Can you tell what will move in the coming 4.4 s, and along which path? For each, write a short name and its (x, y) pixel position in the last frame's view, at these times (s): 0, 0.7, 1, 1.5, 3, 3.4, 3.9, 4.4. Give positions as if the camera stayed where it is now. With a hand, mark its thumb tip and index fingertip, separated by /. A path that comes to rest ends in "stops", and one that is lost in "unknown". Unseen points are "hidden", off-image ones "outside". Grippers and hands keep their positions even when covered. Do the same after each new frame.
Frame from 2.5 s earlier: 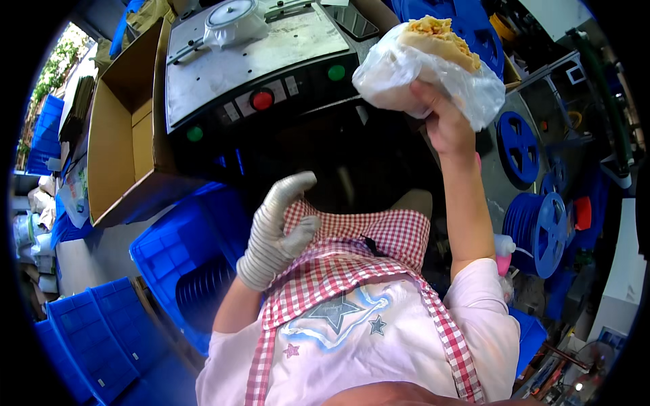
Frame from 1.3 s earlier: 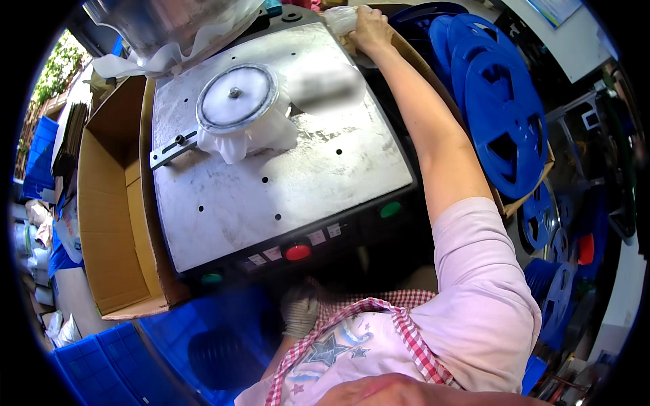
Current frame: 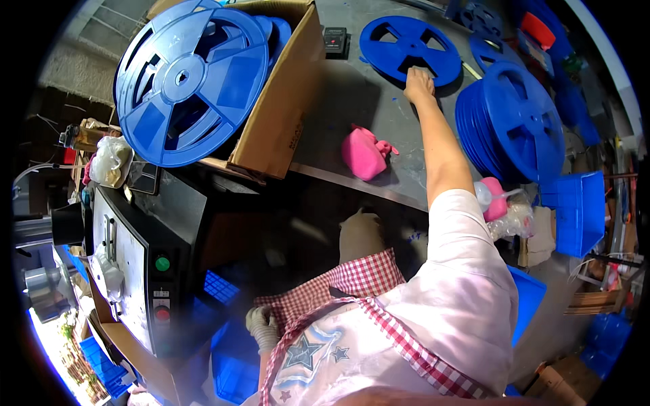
blue plastic reel half: (410, 50) (346, 169) (267, 309) (263, 316) (275, 334) (262, 334) (230, 316) (231, 302)
blue plastic reel half: (410, 54) (341, 168) (264, 318) (261, 326) (277, 375) (269, 386) (246, 395) (243, 377)
pink cloth: (366, 153) (366, 153) (366, 153) (369, 136) (290, 378) (293, 299) (329, 298) (287, 353)
left hand: (270, 316)/(268, 309) (339, 322)/(331, 261) (282, 337)/(289, 315) (237, 350)/(247, 335) (221, 365)/(233, 367) (211, 372)/(220, 370) (193, 360)/(201, 361) (199, 354)/(204, 348)
right hand: (410, 85)/(411, 71) (376, 260)/(388, 243) (302, 355)/(287, 330) (372, 140)/(381, 127) (286, 373)/(279, 370) (301, 281)/(294, 280) (333, 281)/(334, 275) (290, 338)/(280, 346)

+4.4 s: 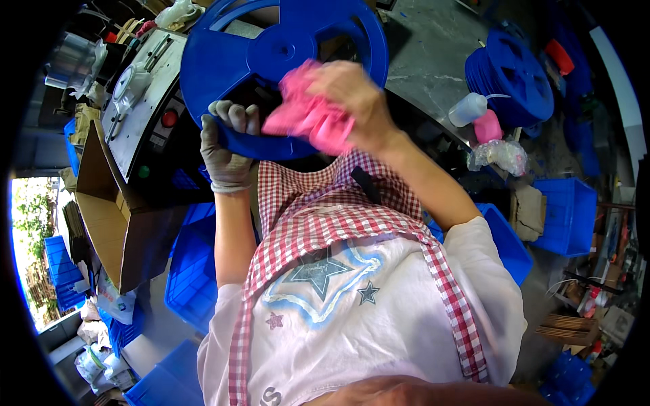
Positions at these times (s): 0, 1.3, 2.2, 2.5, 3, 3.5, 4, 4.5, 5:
blue plastic reel half: (285, 51) (279, 77) (159, 192) (159, 193) (157, 200) (160, 192) (160, 187) (159, 195) (185, 166)
blue plastic reel half: (285, 54) (291, 81) (313, 118) (308, 101) (290, 92) (291, 65) (292, 49) (286, 62) (278, 107)
pink cloth: (310, 110) (377, 23) (261, 74) (287, 154) (317, 99) (275, 189) (294, 130) (407, 37) (305, 45)
left hand: (201, 119)/(212, 111) (278, 95)/(283, 91) (237, 132)/(250, 137) (211, 127)/(227, 123) (180, 128)/(188, 137) (182, 121)/(191, 130) (180, 109)/(188, 113) (183, 119)/(189, 124) (256, 112)/(268, 111)
right hand: (314, 109)/(310, 93) (313, 8)/outside (275, 64)/(262, 48) (296, 136)/(285, 127) (329, 92)/(317, 79) (277, 181)/(269, 171) (299, 126)/(297, 111) (405, 33)/(410, 25) (229, 28)/(217, 12)

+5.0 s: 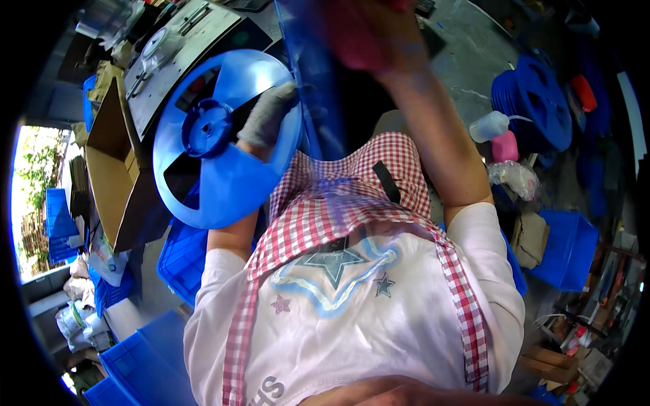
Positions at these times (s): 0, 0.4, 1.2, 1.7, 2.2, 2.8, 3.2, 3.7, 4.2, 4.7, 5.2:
blue plastic reel half: (208, 129) (220, 103) (268, 107) (217, 120) (191, 158) (339, 47) (342, 63) (278, 100) (243, 98) (188, 177) (164, 174)
blue plastic reel half: (317, 86) (224, 105) (270, 109) (220, 123) (215, 144) (339, 44) (342, 60) (279, 95) (246, 94) (273, 32) (297, 94)
pink cloth: (361, 30) (436, 50) (436, 99) (429, 68) (418, 64) stops
left hand: (289, 89)/(301, 91) (322, 79)/(331, 82) (340, 87)/(348, 92) (307, 125)/(314, 132) (275, 125)/(280, 126) (275, 61)/(273, 60) (277, 86)/(272, 85) (278, 138)/(211, 114) (230, 144)/(177, 131) (230, 183)/(236, 142) (214, 184)/(224, 141)
right hand: outside (450, 42)/(424, 23) (417, 84)/(412, 80) (434, 62)/(429, 60) (429, 68)/(431, 73) (477, 83)/(427, 62) (461, 64)/(436, 57) (385, 11)/(352, 0) outside (385, 5)/outside (338, 104)/(307, 56)

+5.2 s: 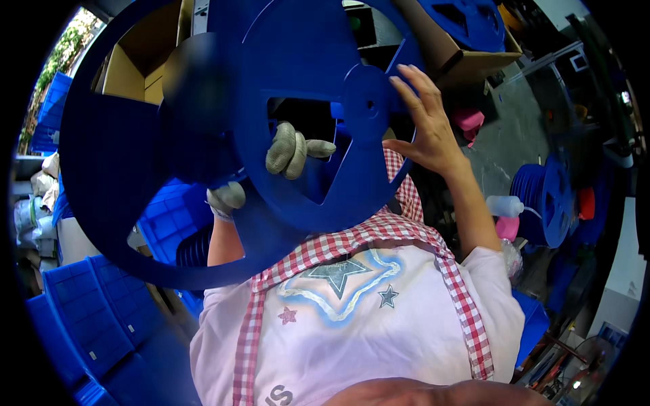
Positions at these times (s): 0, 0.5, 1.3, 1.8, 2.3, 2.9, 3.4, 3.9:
blue plastic reel half: (198, 117) (309, 56) (497, 116) (461, 72) (370, 19) (284, 44) (224, 103) (233, 21)
blue plastic reel half: (366, 105) (474, 91) (519, 160) (528, 158) (420, 57) (345, 30) (222, 62) (228, 2)
left hand: (250, 152)/(272, 113) (337, 114)/(300, 57) (469, 136)/(490, 91) (459, 107)/(462, 83) (387, 64)/(377, 31) (309, 58)/(313, 50) (290, 105)/(290, 82) (189, 57)/(198, 41)
right hand: (389, 128)/(391, 75) (455, 126)/(441, 102) (483, 154)/(475, 121) (508, 159)/(510, 139) (422, 67)/(424, 39) (330, 51)/(333, 21) (249, 95)/(234, 49) (256, 17)/outside

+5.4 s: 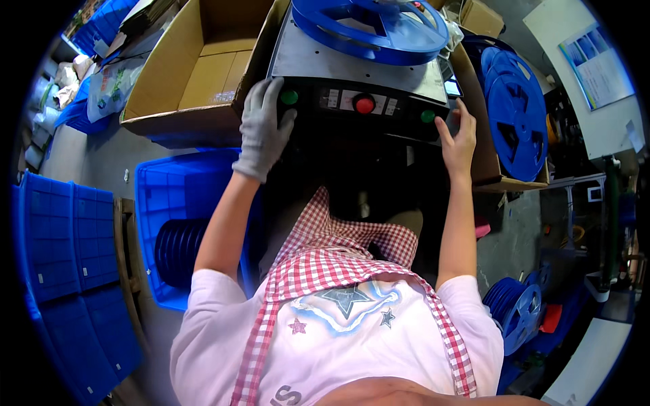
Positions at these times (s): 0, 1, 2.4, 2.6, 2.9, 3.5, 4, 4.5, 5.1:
blue plastic reel half: (370, 18) (370, 18) hidden (243, 117) (226, 232) (225, 275) (199, 279) (199, 279) hidden
blue plastic reel half: (374, 5) (374, 5) hidden (227, 96) (203, 223) (214, 272) (189, 278) (189, 278) hidden
left hand: (289, 110)/(282, 78) (328, 201)/(332, 183) (210, 249)/(197, 239) (256, 260)/(238, 245) (248, 264)/(234, 253) (242, 258)/(229, 247) (251, 255)/(241, 247) (208, 256)/(196, 258) (226, 257)/(212, 259)
right hand: (437, 118)/(459, 101) (356, 228)/(353, 224) unknown

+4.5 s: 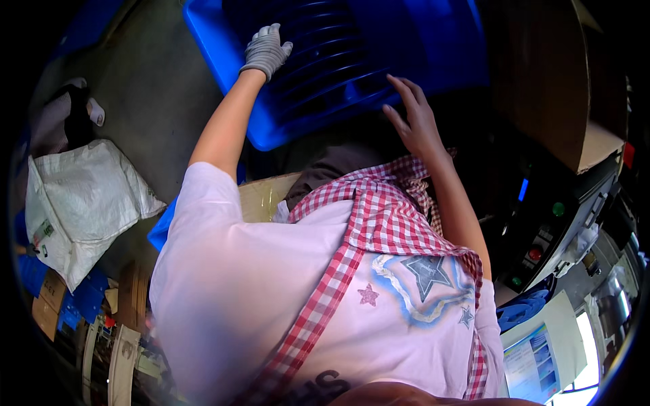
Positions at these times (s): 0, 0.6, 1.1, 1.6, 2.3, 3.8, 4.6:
left hand: (292, 39)/(278, 24) (308, 64)/(292, 46) (332, 114)/(343, 97) (354, 98)/(359, 80) (254, 99)/(230, 91) (311, 54)/(312, 47) (338, 74)/(340, 71)
right hand: (387, 104)/(392, 77) (429, 125)/(439, 101) (436, 131)/(448, 109) (437, 138)/(449, 117) (441, 140)/(452, 122) (421, 210)/(435, 205) (497, 289)/(511, 306)

